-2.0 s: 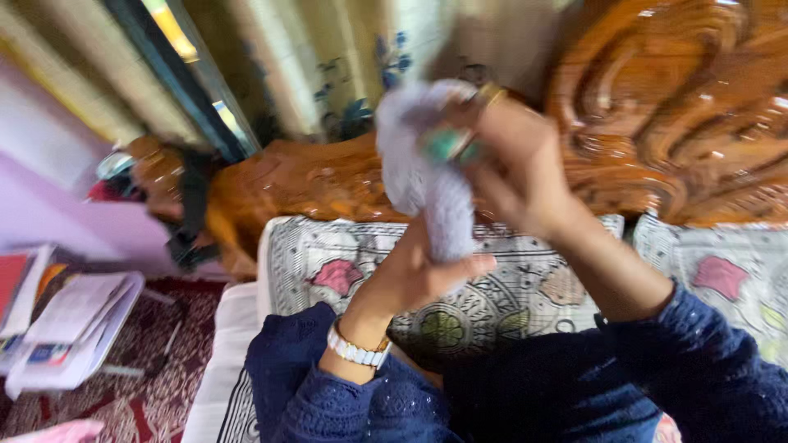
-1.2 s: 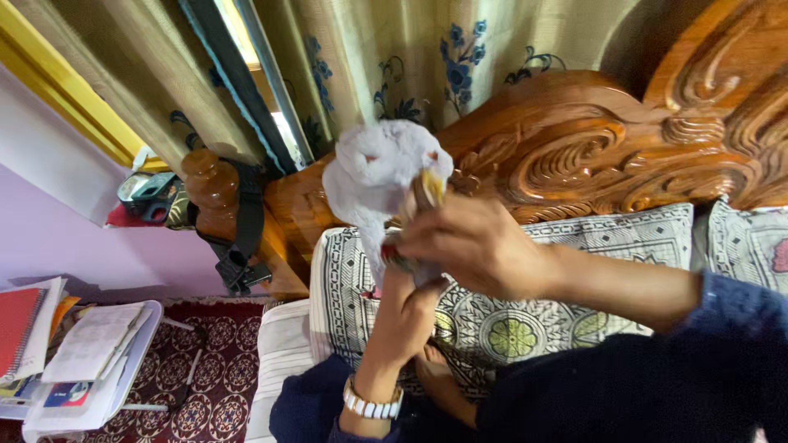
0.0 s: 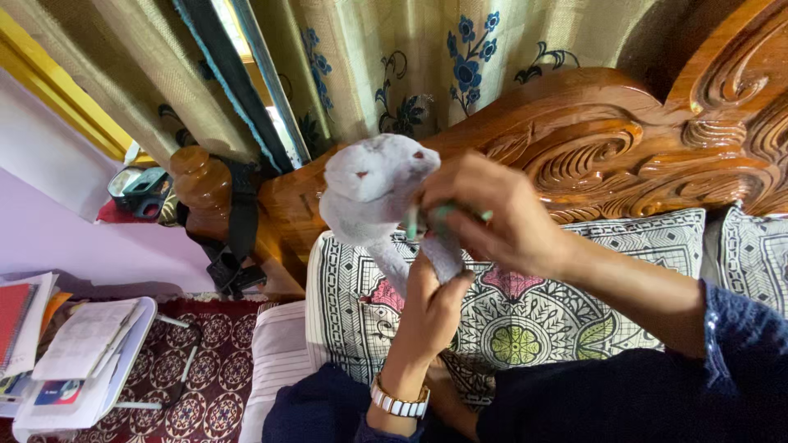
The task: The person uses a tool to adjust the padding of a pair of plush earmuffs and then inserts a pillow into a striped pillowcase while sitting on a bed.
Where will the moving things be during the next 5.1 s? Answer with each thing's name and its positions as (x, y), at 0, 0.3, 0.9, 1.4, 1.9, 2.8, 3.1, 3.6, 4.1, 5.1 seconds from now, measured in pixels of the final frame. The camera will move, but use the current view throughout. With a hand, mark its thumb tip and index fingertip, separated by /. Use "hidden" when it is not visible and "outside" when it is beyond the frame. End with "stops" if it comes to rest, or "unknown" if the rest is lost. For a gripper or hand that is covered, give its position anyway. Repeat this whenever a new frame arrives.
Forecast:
grey plush cat earmuffs: (384, 199) (377, 207) (400, 212) (356, 263) (395, 222) (367, 238) (378, 234) (379, 233) (410, 289) (381, 259)
small green and yellow cloth: (441, 219) (429, 285) (447, 341) (417, 270) (425, 282) (410, 298) (418, 288) (484, 321) (471, 260) (429, 279)
left hand: (469, 274)/(468, 252) (450, 276)/(447, 270) (472, 307)/(479, 282) (450, 300)/(448, 280) (467, 311)/(476, 313) (457, 317)/(460, 295) (469, 313)/(468, 287) (435, 309)/(447, 263) (455, 304)/(456, 278) (304, 208)/(343, 217)
right hand: (434, 215)/(419, 204) (452, 275)/(426, 270) (471, 331)/(447, 332) (455, 291)/(415, 275) (445, 293)/(419, 274) (453, 341)/(432, 336) (465, 330)/(443, 327) (477, 285)/(446, 286) (485, 252)/(450, 248) (470, 308)/(449, 306)

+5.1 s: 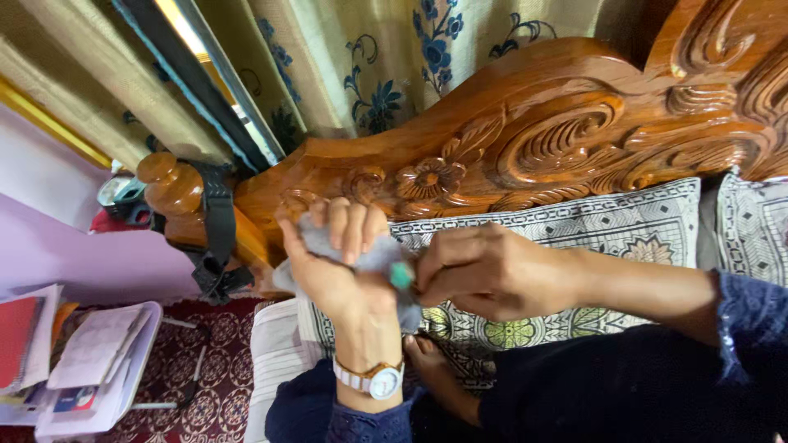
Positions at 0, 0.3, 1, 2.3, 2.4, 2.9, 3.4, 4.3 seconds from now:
grey plush cat earmuffs: (357, 258) (373, 243) (413, 259) (390, 253) (383, 256) (383, 255) (399, 241) (367, 229)
small green and yellow cloth: (406, 277) (473, 245) (429, 210) (415, 242) (399, 309) (413, 344) (491, 170) (396, 201)
left hand: (273, 211)/(312, 218) (275, 187)/(315, 198) (424, 214)/(434, 166) (269, 210)/(314, 212) (259, 213)/(302, 215) (246, 215)/(287, 217) (249, 183)/(294, 187) (349, 215)/(347, 199)
right hand: (450, 304)/(427, 304) (491, 228)/(461, 241) (433, 219)/(422, 208) (463, 295)/(431, 271) (439, 361)/(423, 355) (464, 366)/(452, 372) (519, 224)/(506, 184) (433, 261)/(410, 254)

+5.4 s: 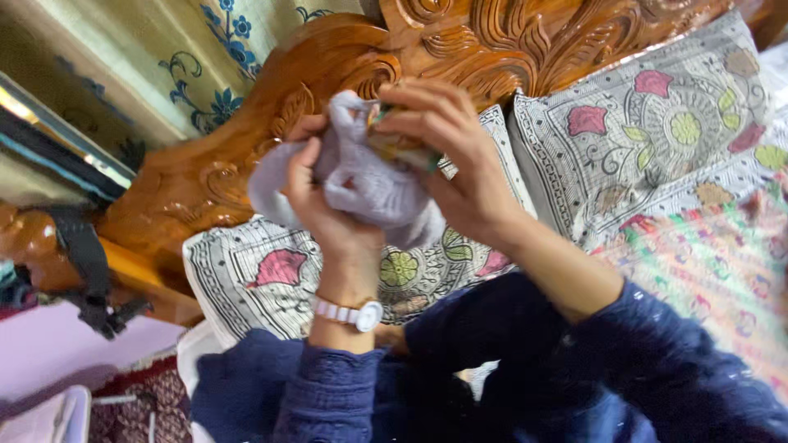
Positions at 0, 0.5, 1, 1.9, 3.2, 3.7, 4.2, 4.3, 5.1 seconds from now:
grey plush cat earmuffs: (355, 176) (249, 260) (283, 199) (253, 218) (322, 283) (322, 278) (319, 269) (325, 268) (329, 279)
small green and yellow cloth: (400, 141) (317, 193) (383, 158) (311, 226) (386, 265) (362, 278) (338, 294) (327, 352) (360, 276)
left hand: (309, 148)/(316, 127) (191, 243)/(196, 221) (236, 155)/(256, 148) (240, 192)/(248, 180) (287, 260)/(301, 246) (282, 250)/(302, 235) (276, 246)/(294, 232) (272, 245)/(290, 231) (295, 255)/(313, 252)
right hand: (423, 161)/(393, 128) (324, 211)/(287, 196) (394, 172)/(350, 157) (334, 240)/(293, 227) (381, 277)/(375, 273) (370, 291)/(351, 273) (337, 301)/(321, 292) (317, 352)/(299, 346) (373, 278)/(355, 271)

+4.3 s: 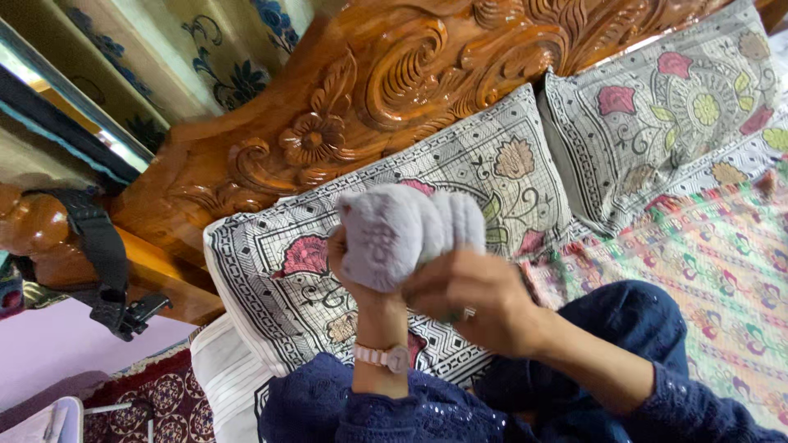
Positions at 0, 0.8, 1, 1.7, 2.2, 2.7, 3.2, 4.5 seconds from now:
grey plush cat earmuffs: (404, 234) (409, 245) (424, 248) (418, 223) (432, 232) (448, 259) (446, 290) (421, 261)
small green and yellow cloth: (443, 308) (462, 230) (488, 199) (468, 294) (451, 273) (433, 241) (499, 262) (432, 307)
left hand: (348, 214)/(365, 199) (372, 223)/(389, 219) (380, 221)/(396, 219) (363, 244)/(379, 227) (387, 252)/(392, 239) (435, 285)/(421, 266) (441, 328)/(418, 294) (447, 334)/(449, 297)
right hand: (428, 311)/(417, 302) (474, 233)/(459, 224) (483, 221)/(474, 194) (456, 292)/(452, 269) (457, 292)/(445, 263) (467, 279)/(448, 264) (503, 250)/(484, 243) (437, 323)/(424, 309)

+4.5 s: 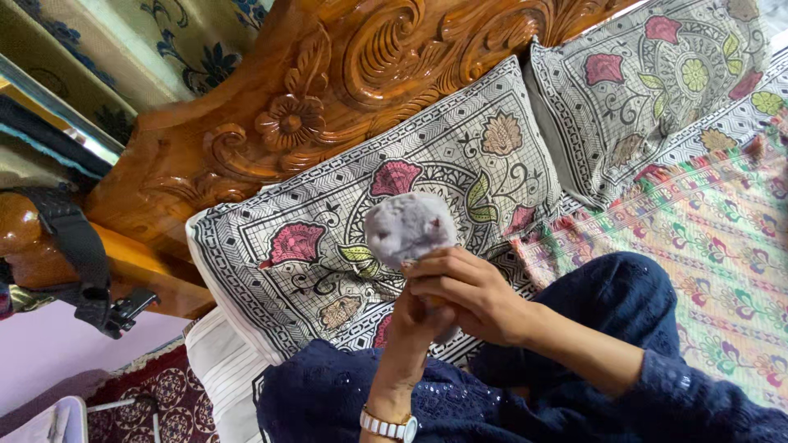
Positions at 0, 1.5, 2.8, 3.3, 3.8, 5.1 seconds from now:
grey plush cat earmuffs: (412, 240) (423, 265) (363, 313) (370, 282) (404, 282) (418, 289)
small green and yellow cloth: (425, 285) (489, 212) (451, 355) (412, 302) (443, 266) (464, 295)
left hand: (441, 311)/(443, 275) (435, 332)/(440, 325) (338, 283)/(354, 236) (351, 269)/(385, 236) (346, 256)/(389, 229) (430, 290)/(428, 240)
right hand: (430, 302)/(416, 288) (506, 234)/(482, 219) (475, 380)/(455, 372) (438, 346)/(415, 324) (457, 297)/(450, 283) (443, 309)/(435, 278)

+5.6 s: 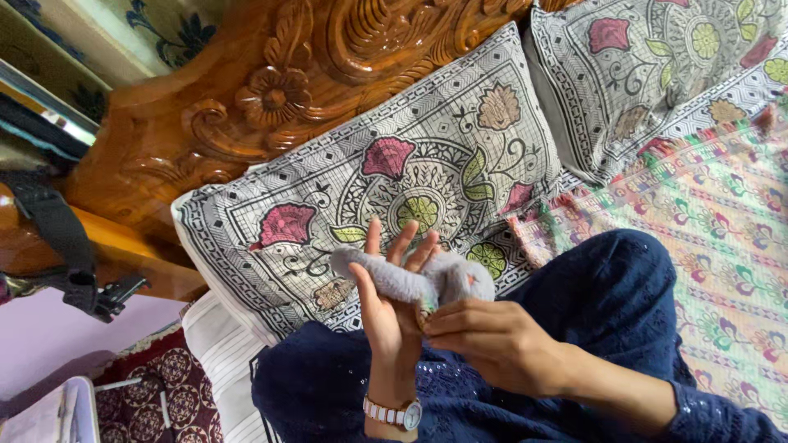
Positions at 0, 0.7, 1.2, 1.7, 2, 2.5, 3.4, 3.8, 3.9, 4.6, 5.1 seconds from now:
grey plush cat earmuffs: (419, 281) (406, 279) (430, 313) (411, 257) (407, 261) (401, 263) (389, 262) (396, 278) (400, 268) (397, 271) (399, 292)
small green and yellow cloth: (427, 313) (450, 278) (424, 259) (447, 208) (440, 209) (416, 217) (436, 234) (431, 260) (411, 338) (433, 290) (409, 264)
left hand: (347, 262)/(372, 217) (322, 273)/(355, 220) (382, 274)/(422, 250) (327, 232)/(380, 216) (328, 231)/(379, 217) (321, 236)/(372, 219) (312, 233)/(368, 224) (320, 238)/(370, 229) (316, 238)/(365, 227) (317, 248)/(356, 235) (327, 249)/(380, 250)
right hand: (458, 342)/(435, 334) (480, 294)/(469, 289) (452, 278)/(439, 269) (477, 227)/(465, 225) (449, 219)/(435, 203) (446, 239)/(434, 215) (460, 270)/(449, 264) (461, 289)/(449, 289) (458, 304)/(443, 306) (458, 283)/(449, 282) (444, 275)/(426, 260)

